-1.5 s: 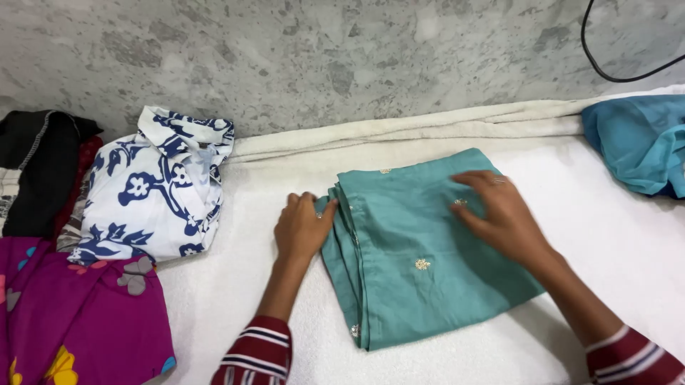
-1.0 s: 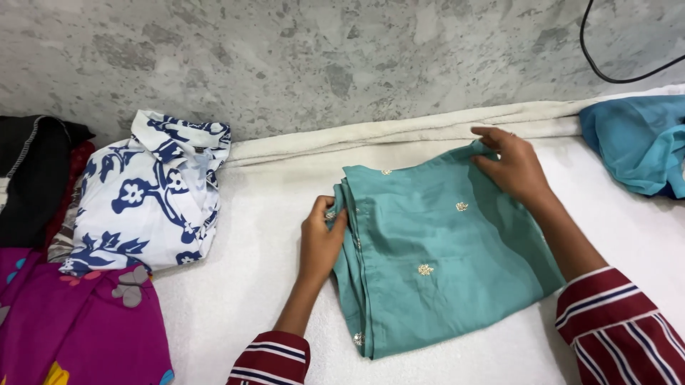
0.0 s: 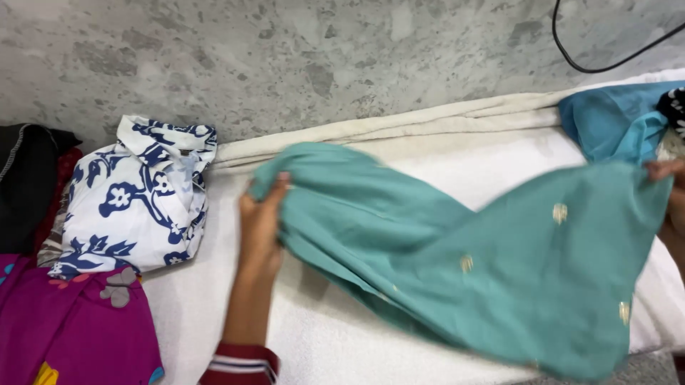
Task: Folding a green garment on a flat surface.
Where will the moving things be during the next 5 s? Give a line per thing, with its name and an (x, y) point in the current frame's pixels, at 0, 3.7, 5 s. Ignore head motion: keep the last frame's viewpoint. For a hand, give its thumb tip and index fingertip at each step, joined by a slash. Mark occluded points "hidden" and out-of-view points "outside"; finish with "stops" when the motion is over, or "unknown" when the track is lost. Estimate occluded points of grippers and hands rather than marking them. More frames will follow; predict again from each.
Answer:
green garment with gold embroidery: (466, 257) (431, 247) (421, 215)
left hand: (288, 178)/(289, 175) (246, 143)/(246, 132) (313, 145)/(276, 118)

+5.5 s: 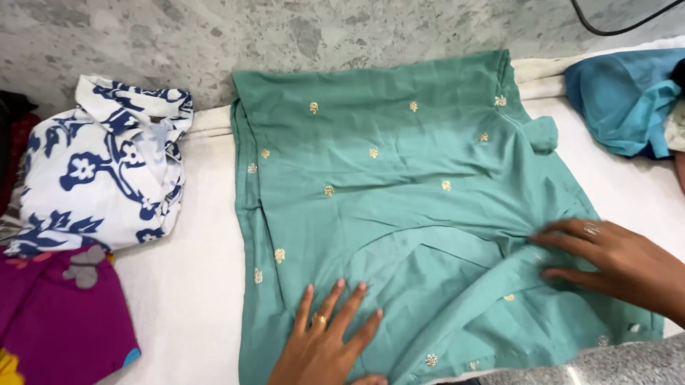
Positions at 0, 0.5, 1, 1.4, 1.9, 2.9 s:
left hand: (382, 375)/(378, 312) (354, 364)/(356, 356) (344, 364)/(343, 353) (346, 336)/(343, 305) (383, 211)/(368, 176) (278, 181)/(275, 187)
right hand: (555, 285)/(532, 241) (601, 343)/(591, 324) (591, 345)/(581, 329) (570, 297)/(559, 278) (416, 206)/(414, 170) (535, 135)/(537, 153)

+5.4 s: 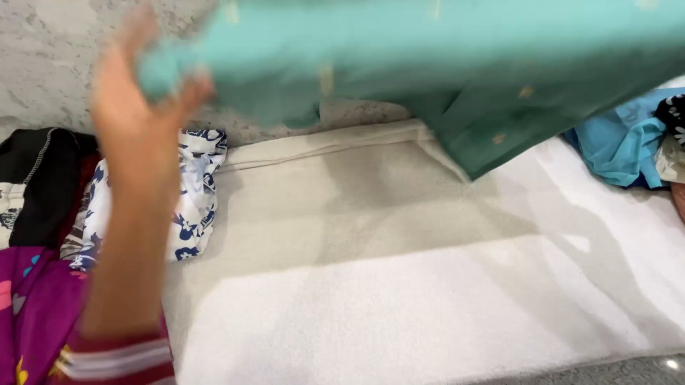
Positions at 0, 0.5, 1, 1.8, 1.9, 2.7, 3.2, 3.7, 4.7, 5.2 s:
green garment with gold embroidery: (439, 59) (427, 259) (434, 280) (436, 268) (437, 267) (435, 271) (432, 268) (419, 259) stops
left hand: (218, 126)/(178, 82) (276, 364)/(258, 331) (244, 289)/(216, 254) (289, 213)/(285, 214) (290, 213)/(289, 205) (325, 247)/(301, 245) (280, 237)/(278, 229) (349, 214)/(333, 184) (345, 202)/(318, 186) (378, 204)/(349, 185)

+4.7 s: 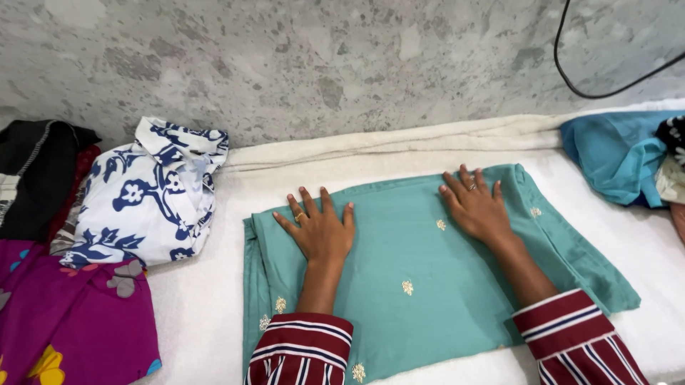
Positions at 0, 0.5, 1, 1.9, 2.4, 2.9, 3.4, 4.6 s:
left hand: (348, 206)/(320, 189) (383, 210)/(352, 189) (394, 224)/(391, 199) (400, 209)/(382, 182) (389, 229)/(381, 200) (350, 317)/(318, 278) (394, 311)/(375, 277) (377, 361)/(361, 323)
right hand: (443, 192)/(446, 173) (466, 180)/(481, 163) (408, 221)/(409, 192) (468, 189)/(490, 166) (428, 226)/(427, 194) (480, 282)/(486, 243) (424, 313)/(418, 272) (484, 331)/(486, 284)

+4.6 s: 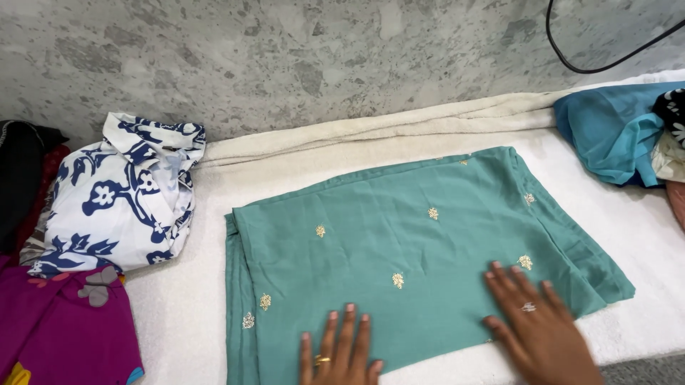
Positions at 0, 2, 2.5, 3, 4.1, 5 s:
green garment with gold embroidery: (412, 262) (416, 263) (417, 262) (428, 250) (436, 98) (397, 223)
left hand: (374, 356)/(357, 318) (411, 190)/(387, 161) (410, 194)/(392, 173) (414, 173)/(399, 177) outside (331, 299)/(307, 266)

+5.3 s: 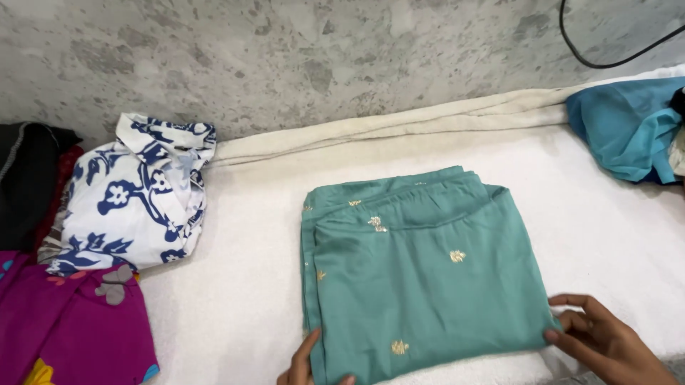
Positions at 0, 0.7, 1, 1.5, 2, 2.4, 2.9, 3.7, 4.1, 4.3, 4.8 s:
right hand: (555, 325)/(558, 302) (482, 197)/(481, 183) (467, 234)/(477, 197) (407, 264)/(402, 225) (457, 229)/(468, 191) (402, 225)/(396, 192) (425, 207)/(430, 178) (419, 226)/(411, 195) (422, 219)/(430, 185) (430, 214)/(441, 182) (437, 214)/(446, 176)

